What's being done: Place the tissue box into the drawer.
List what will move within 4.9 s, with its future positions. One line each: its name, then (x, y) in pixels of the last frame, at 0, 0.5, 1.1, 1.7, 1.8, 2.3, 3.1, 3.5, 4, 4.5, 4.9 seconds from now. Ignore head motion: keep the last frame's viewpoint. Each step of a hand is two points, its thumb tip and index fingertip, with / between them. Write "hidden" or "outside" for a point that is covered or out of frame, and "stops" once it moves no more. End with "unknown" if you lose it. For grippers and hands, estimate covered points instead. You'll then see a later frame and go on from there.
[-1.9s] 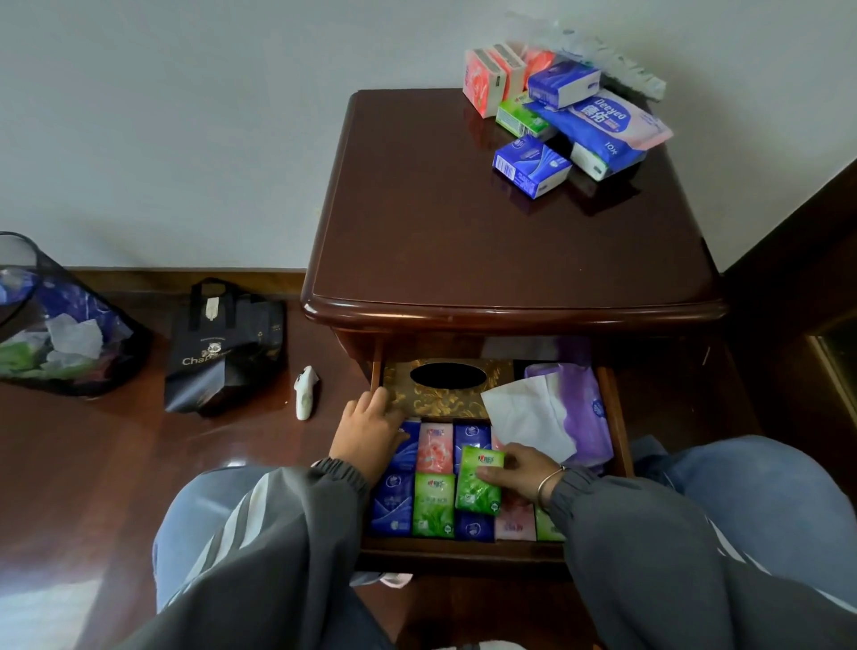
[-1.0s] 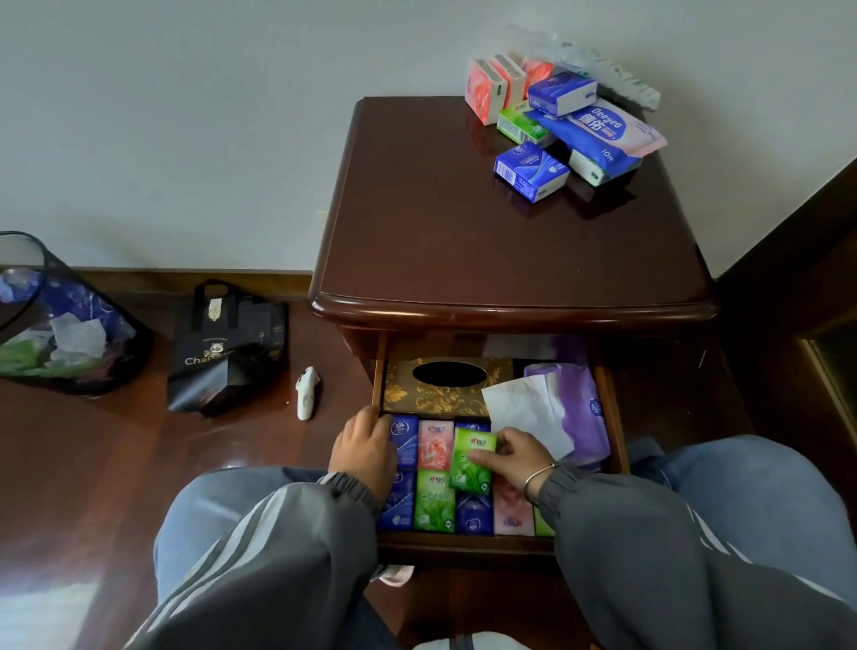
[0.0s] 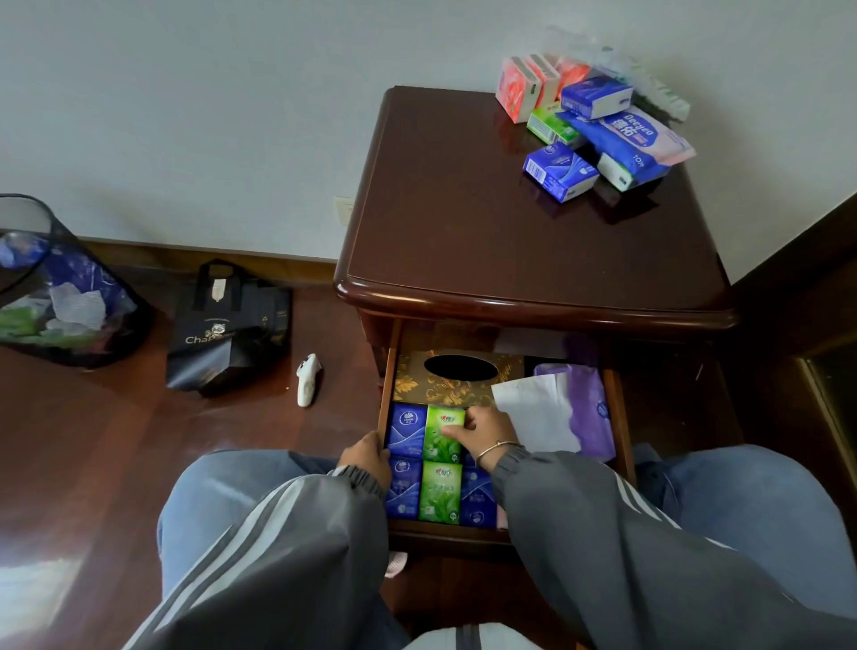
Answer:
wooden drawer full of tissues: (501, 449) (501, 449) (501, 449) (501, 449) (501, 449) (500, 457) (497, 375) (499, 366) (502, 387) (502, 387) hidden
shallow wooden drawer: hidden hidden hidden hidden hidden hidden hidden hidden (513, 340) (511, 340) (524, 384)
left hand: (383, 446)/(378, 447) (383, 445)/(379, 446) (382, 445)/(378, 445) (392, 421)/(380, 403) (414, 433)/(393, 393) (420, 594)/(446, 459) (443, 366)/(486, 344) (443, 355)/(487, 336) (387, 352)/(346, 314) (369, 370)/(358, 318) (407, 425)/(405, 349)
right hand: (439, 427)/(457, 429) (449, 429)/(471, 420) (440, 468)/(443, 433) (512, 420)/(504, 413) (550, 414)/(546, 404) (529, 572)/(499, 471) (544, 412)/(536, 338) (571, 356)/(533, 332) (658, 375)/(719, 353) (657, 393)/(666, 354) (650, 452)/(664, 381)

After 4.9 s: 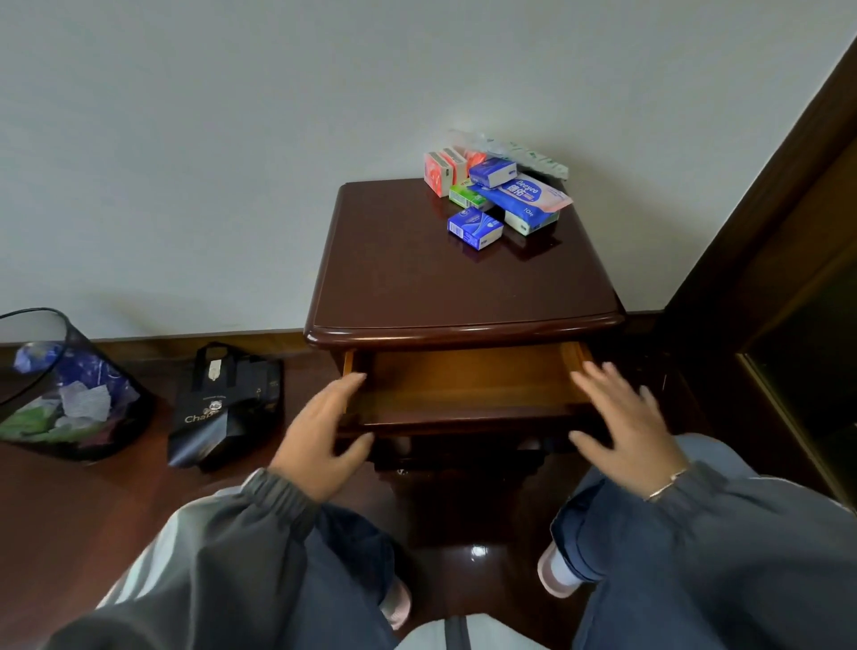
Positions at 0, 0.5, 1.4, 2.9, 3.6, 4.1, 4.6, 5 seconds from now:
shallow wooden drawer: (466, 391) (470, 412) (473, 438) (468, 405) stops
pair of pink tissue packs: (445, 170) (445, 170) (445, 170) (447, 178) (378, 217) (374, 246) (358, 240) (359, 241)
blue pocket tissue pack: (493, 172) (493, 172) (493, 172) (493, 172) (493, 172) (493, 172) (453, 178) (440, 187)
left hand: (369, 433)/(361, 372) (448, 460)/(425, 469) (441, 497)/(428, 507) (430, 187)/(456, 153) (390, 200)/(376, 212) (374, 229)/(371, 242) (351, 226)/(347, 234) (356, 227)/(350, 233)
right hand: (571, 429)/(572, 370) (513, 470)/(506, 456) (521, 516)/(510, 510) (501, 224)/(523, 189) (491, 232)/(508, 199) (443, 254)/(445, 227) (437, 194)/(467, 159) (449, 199)/(448, 185)

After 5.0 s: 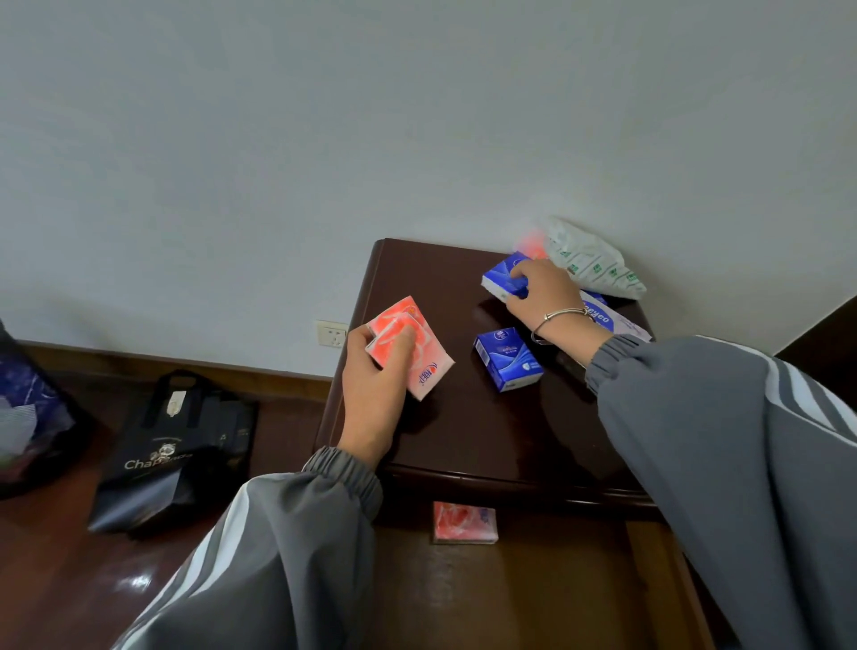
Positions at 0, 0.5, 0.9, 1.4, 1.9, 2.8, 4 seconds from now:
pair of pink tissue packs: (411, 347) (410, 345) (409, 346) (411, 348) (411, 358) outside outside
blue pocket tissue pack: (506, 277) (488, 290) (514, 311) (512, 335) (501, 340) (430, 630) outside
blue pocket tissue pack: (509, 359) (509, 359) (509, 359) (509, 359) (482, 358) outside outside
left hand: (411, 329)/(395, 325) (411, 327)/(395, 324) (410, 329)/(393, 324) (411, 328)/(394, 325) (406, 334)/(392, 332) (299, 603)/(304, 583) (293, 606)/(307, 591)
right hand: (515, 294)/(513, 274) (513, 295)/(483, 266) (553, 299)/(491, 291) (517, 303)/(518, 272) (488, 370)/(525, 315) (427, 634)/(454, 575) outside/(413, 627)

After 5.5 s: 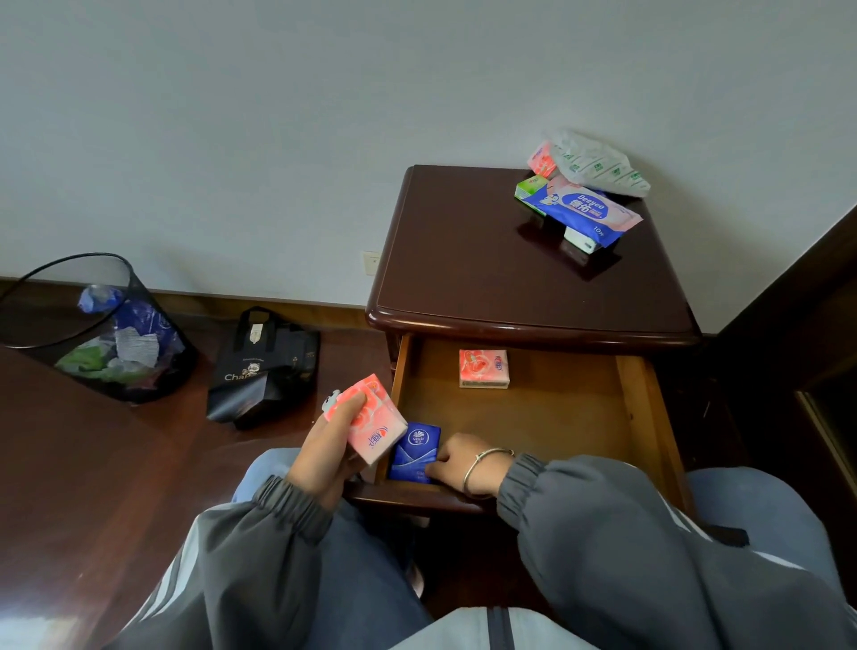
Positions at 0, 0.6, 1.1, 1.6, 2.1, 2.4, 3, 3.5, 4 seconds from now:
pair of pink tissue packs: (370, 418) (443, 394) (476, 406) (469, 391) (457, 458) stops
single pink tissue pack: (483, 367) (483, 367) (483, 367) (483, 367) (483, 367) (483, 367) (481, 372) (533, 429) (503, 469)
left hand: (363, 391)/(374, 401) (445, 359)/(439, 369) (485, 404)/(481, 389) (466, 388)/(450, 365) (404, 398)/(390, 391) (399, 399)/(390, 394) (404, 403)/(388, 391) stops
right hand: (424, 466)/(444, 475) (447, 411)/(450, 388) (487, 384)/(483, 366) (471, 384)/(479, 360) (451, 455)/(466, 430) (450, 458)/(472, 416) (494, 406)/(478, 357) (513, 437)/(532, 398) (518, 462)/(520, 447)

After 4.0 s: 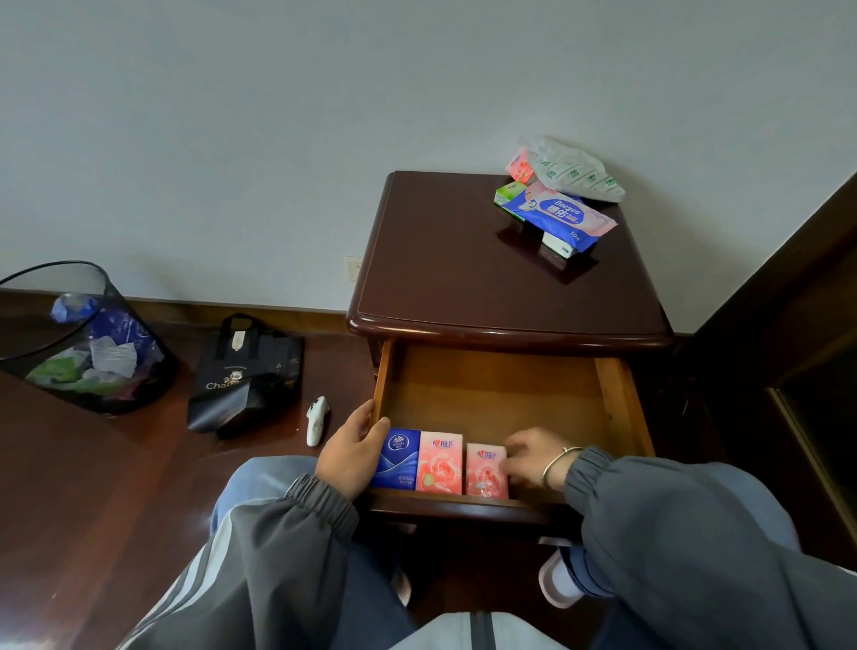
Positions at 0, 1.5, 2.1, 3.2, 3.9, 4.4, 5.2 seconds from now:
single pink tissue pack: (486, 472) (479, 450) stops
blue and pink wet wipes pack: (560, 216) (565, 213) (461, 251) (451, 270) stops
white and green plastic wrapper: (573, 170) (573, 170) (573, 170) (461, 126) (446, 241) hidden hidden
pair of pink tissue packs: (521, 166) (521, 166) (521, 166) (521, 166) (521, 166) (552, 172) (565, 145)
left hand: (386, 414)/(368, 398) (548, 220)/(545, 225) (432, 240)/(429, 245) (466, 159)/(460, 156) (494, 188)/(482, 196) (574, 163)/(528, 152) (575, 156)/(557, 129)
right hand: (500, 465)/(502, 449) (569, 293)/(609, 260) (571, 289)/(608, 262) (576, 287)/(608, 260) (539, 258)/(561, 215) (553, 249)/(564, 224) (555, 248)/(566, 223)

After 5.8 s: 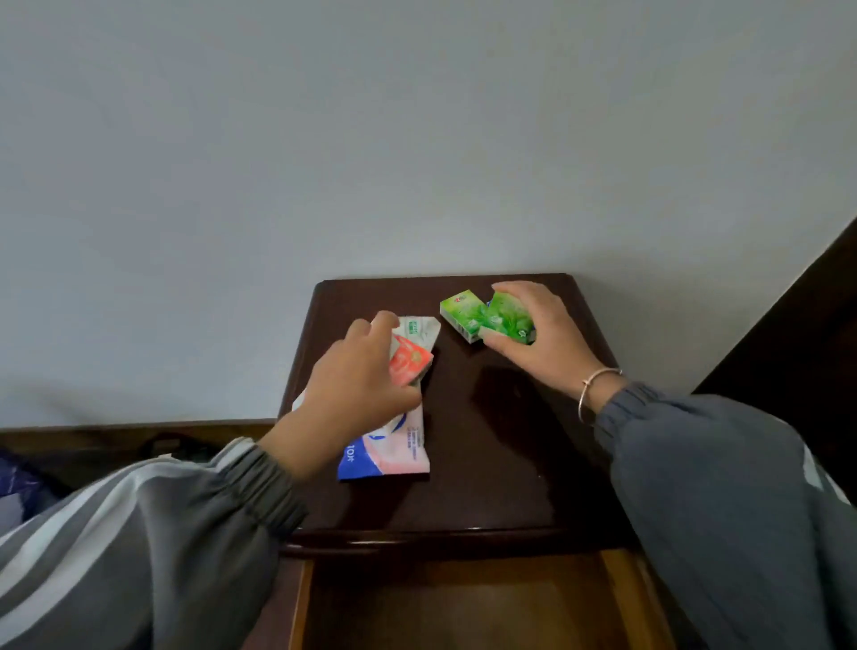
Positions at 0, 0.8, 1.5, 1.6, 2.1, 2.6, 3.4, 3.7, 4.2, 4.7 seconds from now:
pair of pink tissue packs: (407, 360) (403, 383) (329, 645) outside outside outside outside outside outside outside
green pocket tissue pack: (509, 319) (457, 306) outside outside outside outside stops
green pocket tissue pack: (463, 314) (455, 322) outside outside outside outside hidden hidden hidden hidden
left hand: (415, 391)/(398, 327) (413, 394)/(395, 362) (372, 599)/(352, 548) (382, 647)/(365, 605) outside/(396, 643) outside/(387, 635) outside/(399, 631) outside/(451, 635) outside/(481, 645) outside/(436, 631)
right hand: (484, 339)/(495, 292) (460, 344)/(453, 288) outside/(531, 607) outside/(528, 639) outside/(508, 636) outside outside/(490, 641) outside/(494, 648) outside/(500, 648) outside/(510, 640)

